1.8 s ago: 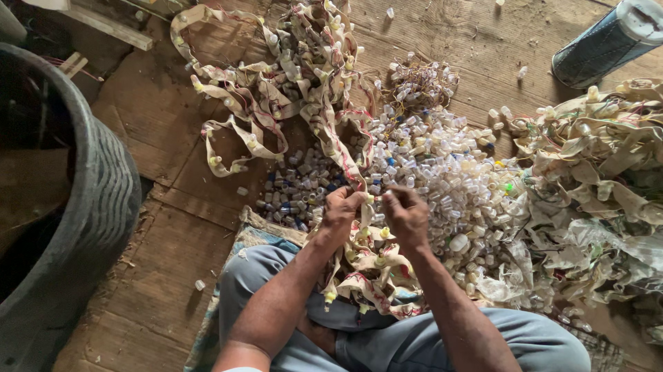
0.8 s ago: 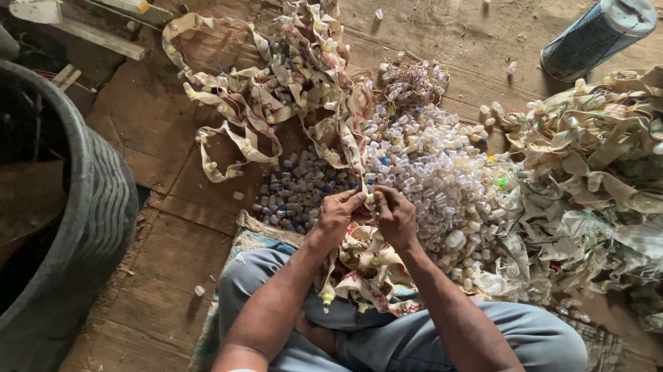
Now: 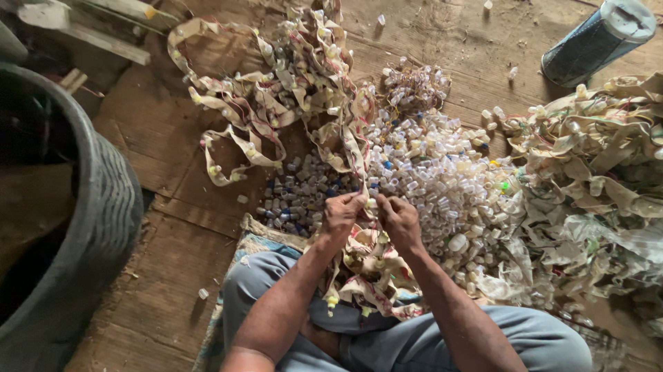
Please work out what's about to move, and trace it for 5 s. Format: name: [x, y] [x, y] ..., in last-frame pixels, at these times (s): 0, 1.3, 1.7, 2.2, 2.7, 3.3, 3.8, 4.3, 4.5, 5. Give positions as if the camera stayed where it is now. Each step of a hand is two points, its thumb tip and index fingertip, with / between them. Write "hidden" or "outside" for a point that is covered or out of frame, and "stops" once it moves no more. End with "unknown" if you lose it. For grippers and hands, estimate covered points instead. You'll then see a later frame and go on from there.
long beige fabric strip with small lights and red wires: [358, 170] [361, 171] [363, 170] [362, 171] [370, 180] [363, 173] [346, 165] [355, 154] [334, 160] [333, 155]
left hand: [362, 195]/[369, 196] [363, 196]/[372, 197] [364, 198]/[370, 198] [362, 200]/[369, 200] [375, 215]/[383, 214] [381, 234]/[390, 233] [356, 190]/[362, 196] [336, 205]/[342, 200] [336, 243]/[342, 247] [373, 249]/[380, 253]
right hand: [376, 200]/[374, 199] [376, 204]/[375, 200] [378, 203]/[376, 200] [377, 203]/[378, 197] [391, 192]/[384, 185] [389, 199]/[376, 202] [378, 202]/[372, 191] outside outside outside

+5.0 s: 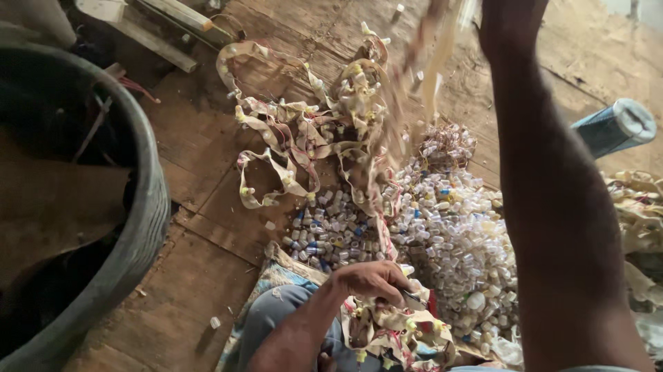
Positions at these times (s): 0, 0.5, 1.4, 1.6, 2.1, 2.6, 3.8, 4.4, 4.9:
long beige fabric strip with small lights and red wires: [379, 207] [390, 200] [385, 216] [390, 211] [391, 209] [392, 211] stops
left hand: [401, 305]/[406, 309] [400, 264]/[405, 247] [400, 258]/[402, 264] [406, 253]/[412, 260] [404, 252]/[405, 250] [402, 252]/[402, 252] [412, 259]/[419, 268] [405, 261]/[403, 265] [403, 269]/[401, 271]
right hand: outside [395, 173]/[403, 147] [410, 264]/[402, 261] [415, 259]/[411, 256] [416, 267]/[415, 259] [422, 263]/[423, 255] [429, 266]/[434, 245] [422, 269]/[425, 261] [424, 263]/[419, 271]

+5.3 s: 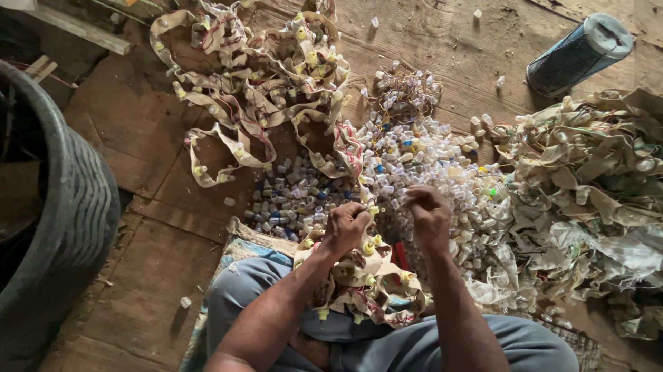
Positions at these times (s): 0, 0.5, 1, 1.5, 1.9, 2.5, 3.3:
long beige fabric strip with small lights and red wires: [354, 163] [364, 163] [364, 167] [367, 167] [371, 165] [365, 169] [359, 165]
left hand: [366, 215]/[368, 219] [368, 225]/[371, 227] [374, 201]/[380, 203] [368, 212]/[365, 203] [368, 216]/[369, 218] [364, 212]/[364, 215] [363, 197]/[365, 181]
right hand: [410, 208]/[402, 197] [391, 217]/[382, 194] [378, 235]/[372, 193] [386, 197]/[384, 215] [386, 207]/[385, 208] [384, 207]/[381, 200] [378, 188]/[373, 187]

